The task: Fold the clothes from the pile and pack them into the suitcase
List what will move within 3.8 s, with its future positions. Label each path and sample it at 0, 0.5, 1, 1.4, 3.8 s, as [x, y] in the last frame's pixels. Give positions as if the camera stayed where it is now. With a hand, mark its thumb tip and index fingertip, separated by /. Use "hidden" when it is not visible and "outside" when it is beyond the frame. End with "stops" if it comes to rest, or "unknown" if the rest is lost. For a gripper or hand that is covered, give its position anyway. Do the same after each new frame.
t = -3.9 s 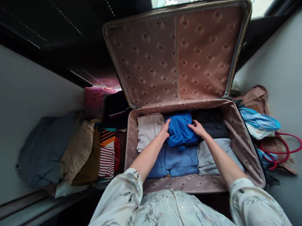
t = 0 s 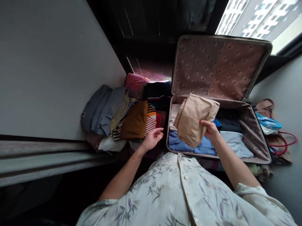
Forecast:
beige folded garment: [196, 119] [193, 128] [190, 135] [189, 140] [187, 138]
navy track pants with side stripes: [157, 94] [157, 94] [157, 94] [157, 94] [142, 119]
left hand: [163, 135]/[164, 130] [175, 141]/[176, 137] [165, 146]/[165, 143] [164, 132]/[165, 129] [122, 125]/[121, 126]

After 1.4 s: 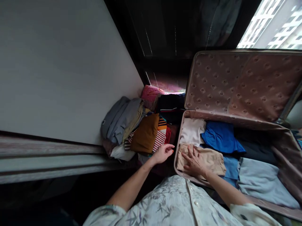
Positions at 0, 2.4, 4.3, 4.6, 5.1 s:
navy track pants with side stripes: [170, 106] [152, 133] [133, 137] stops
left hand: [172, 151]/[174, 147] [132, 137]/[132, 138] [94, 128]/[92, 125] [96, 128]/[94, 124] [95, 129]/[93, 127]
right hand: [187, 167]/[183, 154] [183, 148]/[182, 144] [165, 140]/[173, 131] [151, 145]/[152, 134] [141, 143]/[140, 130]

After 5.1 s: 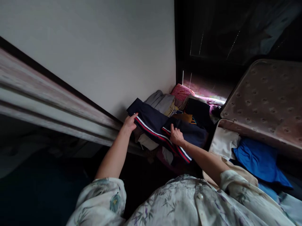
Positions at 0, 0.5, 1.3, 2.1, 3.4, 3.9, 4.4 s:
navy track pants with side stripes: [165, 129] [184, 137] [196, 134] [190, 137] [201, 146] [297, 192] outside
left hand: [140, 113]/[138, 111] [143, 112]/[140, 108] [188, 148]/[193, 141] [182, 144]/[186, 140] [193, 140]/[192, 130] [260, 171]/[251, 162] [285, 168]/[281, 162]
right hand: [172, 137]/[172, 125] [230, 143]/[228, 136] unknown

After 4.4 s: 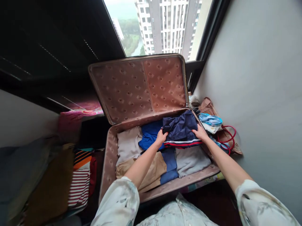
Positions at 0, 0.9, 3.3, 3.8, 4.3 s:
navy track pants with side stripes: [93, 132] [93, 132] [47, 143] hidden [68, 182]
left hand: [167, 133]/[166, 129] [177, 143]/[175, 133] [31, 140]/[34, 138] unknown
right hand: [193, 130]/[193, 125] [177, 128]/[179, 121] [66, 178]/[54, 159] outside [104, 168]/[114, 156]

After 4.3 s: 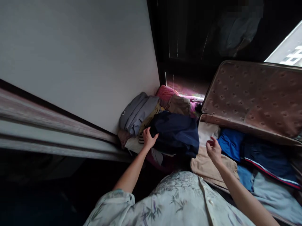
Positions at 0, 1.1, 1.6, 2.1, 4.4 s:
navy track pants with side stripes: [176, 132] [217, 139] [201, 148] [203, 148] [190, 142]
left hand: [156, 134]/[151, 128] [181, 133]/[179, 125] [183, 142]/[184, 136] [179, 147]/[183, 135] [177, 140]/[173, 126]
right hand: [206, 141]/[209, 137] [271, 147]/[260, 143] [245, 163]/[246, 164] [248, 169]/[247, 167] [206, 147]/[205, 150]

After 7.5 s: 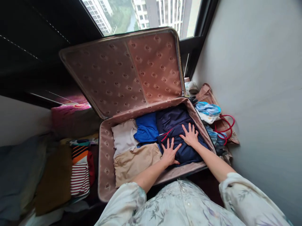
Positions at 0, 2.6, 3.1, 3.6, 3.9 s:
mustard folded garment: [54, 178] [83, 175] [137, 157] [139, 130] [139, 129]
left hand: [179, 165]/[181, 143] outside/[8, 215] [91, 184]/[102, 166] [115, 142]/[114, 126] [127, 148]/[125, 131]
right hand: [181, 135]/[183, 125] [34, 200]/[40, 196] [132, 163]/[135, 158] unknown

